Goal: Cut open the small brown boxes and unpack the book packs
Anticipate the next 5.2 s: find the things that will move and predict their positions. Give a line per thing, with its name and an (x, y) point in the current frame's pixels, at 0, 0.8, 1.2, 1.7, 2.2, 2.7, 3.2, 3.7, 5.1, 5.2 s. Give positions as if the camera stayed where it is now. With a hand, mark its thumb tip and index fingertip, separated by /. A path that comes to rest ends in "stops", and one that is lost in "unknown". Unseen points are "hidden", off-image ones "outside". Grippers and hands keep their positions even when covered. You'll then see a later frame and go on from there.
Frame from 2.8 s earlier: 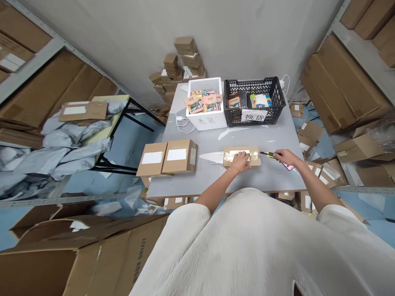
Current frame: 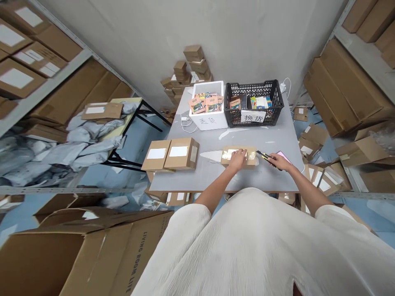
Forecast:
black and yellow utility knife: (265, 157) (260, 159) (265, 157) (257, 148) (248, 150) (255, 155) (261, 150) (261, 156) (265, 157) (265, 157)
left hand: (245, 158)/(248, 150) (246, 155)/(248, 147) (246, 155)/(247, 147) (238, 163)/(237, 154) (235, 165)/(236, 160) (244, 156)/(245, 149) (251, 165)/(251, 150) (246, 166)/(249, 155) stops
right hand: (267, 158)/(268, 161) (264, 163)/(261, 157) (268, 161)/(266, 156) (259, 152)/(258, 147) (249, 153)/(249, 149) (253, 156)/(255, 156) (260, 153)/(261, 152) (257, 155)/(259, 156) (267, 158)/(268, 160) (268, 159)/(270, 161)

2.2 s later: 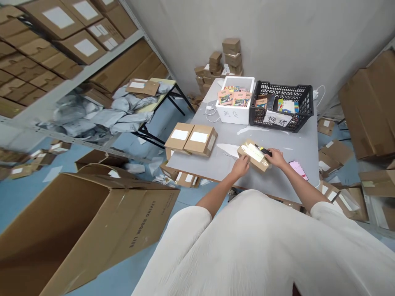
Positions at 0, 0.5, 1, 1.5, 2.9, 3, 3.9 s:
black and yellow utility knife: (265, 151) (272, 157) (279, 155) (279, 161) stops
left hand: (248, 163)/(251, 158) (259, 156)/(262, 150) (264, 166)/(268, 152) (259, 167)/(265, 157) (259, 167)/(264, 159) (259, 167)/(265, 158) (261, 155)/(265, 148)
right hand: (265, 155)/(266, 151) (268, 159)/(270, 159) (276, 157)/(278, 157) (273, 159)/(274, 160) (282, 164)/(282, 166) (284, 165)/(284, 167) (281, 166)/(279, 161)

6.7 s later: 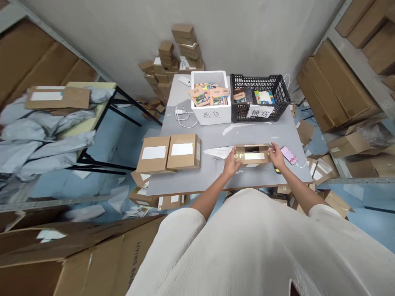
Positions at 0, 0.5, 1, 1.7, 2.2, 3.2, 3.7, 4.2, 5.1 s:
white translucent wrapping bag: hidden hidden (251, 154) (251, 154) (251, 154) (246, 157) (246, 158) (256, 148) (277, 130)
orange illustrated book pack: hidden hidden (252, 158) (252, 158) (252, 158) hidden hidden hidden (280, 137)
left hand: (241, 161)/(235, 146) (240, 161)/(238, 154) (241, 169)/(245, 160) (238, 165)/(236, 152) (241, 167)/(240, 144) stops
right hand: (269, 149)/(270, 142) (263, 142)/(259, 139) (258, 149)/(258, 141) (259, 149)/(258, 141) (275, 150)/(279, 140) (247, 158)/(252, 156) (247, 162)/(251, 153) unknown

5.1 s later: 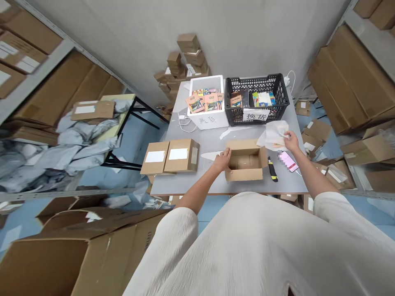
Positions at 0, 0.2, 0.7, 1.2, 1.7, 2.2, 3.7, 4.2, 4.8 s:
small brown cardboard box: (244, 160) (243, 161) (242, 161) (243, 160) (245, 160) (245, 161) (219, 142) (216, 149) (216, 147)
white translucent wrapping bag: (273, 135) (268, 143) (269, 150) (271, 149) (271, 149) (271, 149) (271, 149) (245, 146) (252, 144)
orange illustrated book pack: (275, 143) (270, 145) (270, 153) hidden hidden hidden hidden (244, 147) (254, 144)
left hand: (230, 173)/(234, 150) (229, 173)/(233, 150) (230, 173)/(232, 150) (230, 172)/(234, 152) (238, 179)/(238, 171) (236, 175)/(235, 173) (213, 152)/(216, 150) (228, 151)/(231, 148) (252, 156)/(252, 150)
right hand: (284, 139)/(284, 135) (275, 148)/(274, 145) (270, 153)/(270, 149) (258, 155)/(260, 150) (259, 157)/(262, 158) (261, 156)/(264, 157) (237, 138)/(238, 141) (249, 143)/(249, 146) (265, 154)/(262, 154)

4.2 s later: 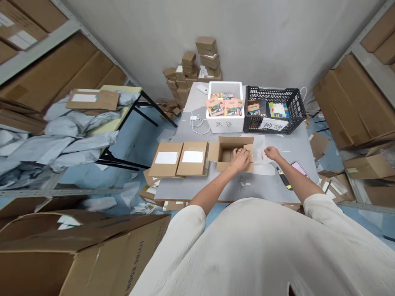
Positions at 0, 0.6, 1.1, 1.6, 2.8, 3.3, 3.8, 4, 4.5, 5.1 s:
white translucent wrapping bag: (262, 154) (268, 152) (264, 151) (262, 166) (269, 154) (242, 145) (238, 155) (242, 155) (230, 151) (230, 151)
orange illustrated book pack: (260, 155) (269, 153) (267, 154) (271, 154) hidden (272, 155) (272, 155) (272, 155) (274, 155) (270, 155)
left hand: (248, 157)/(250, 154) (267, 164)/(266, 158) (269, 167)/(268, 165) (262, 181)/(261, 180) (267, 158)/(268, 150) (240, 153)/(241, 152) (231, 155)/(234, 153) (236, 152)/(238, 149) (268, 160)/(272, 155) (270, 168)/(269, 163)
right hand: (265, 151)/(264, 153) (279, 163)/(276, 163) (276, 160)/(272, 156) (274, 163)/(270, 160) (272, 154)/(268, 153) (244, 153)/(243, 152) (243, 152)/(240, 147) (254, 151)/(251, 146) (278, 160)/(275, 157) (277, 162)/(274, 156)

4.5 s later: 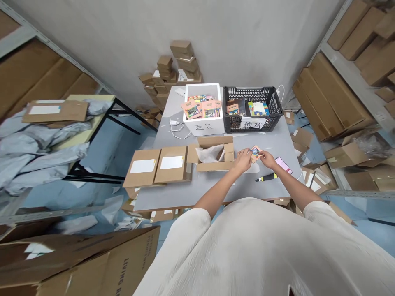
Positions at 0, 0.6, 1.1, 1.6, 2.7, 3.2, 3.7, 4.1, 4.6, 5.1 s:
orange illustrated book pack: (256, 153) (254, 153) (253, 156) (256, 152) (249, 149) (255, 149) (249, 152) (249, 146) (247, 132) (232, 108)
left hand: (249, 159)/(253, 154) (254, 167)/(254, 161) (253, 166)/(251, 162) (254, 160)/(254, 162) (246, 148)/(244, 151) (251, 148)/(249, 149) (246, 146)/(244, 152) (245, 146)/(245, 148) (244, 139)/(241, 139) (233, 124)/(230, 120)
right hand: (261, 157)/(257, 155) (261, 160)/(259, 155) (259, 158)/(259, 156) (259, 156)/(262, 155) (251, 155)/(251, 150) (256, 152)/(257, 150) (256, 157)/(254, 152) (253, 153)/(255, 153) (252, 138)/(253, 137) (240, 123)/(242, 121)

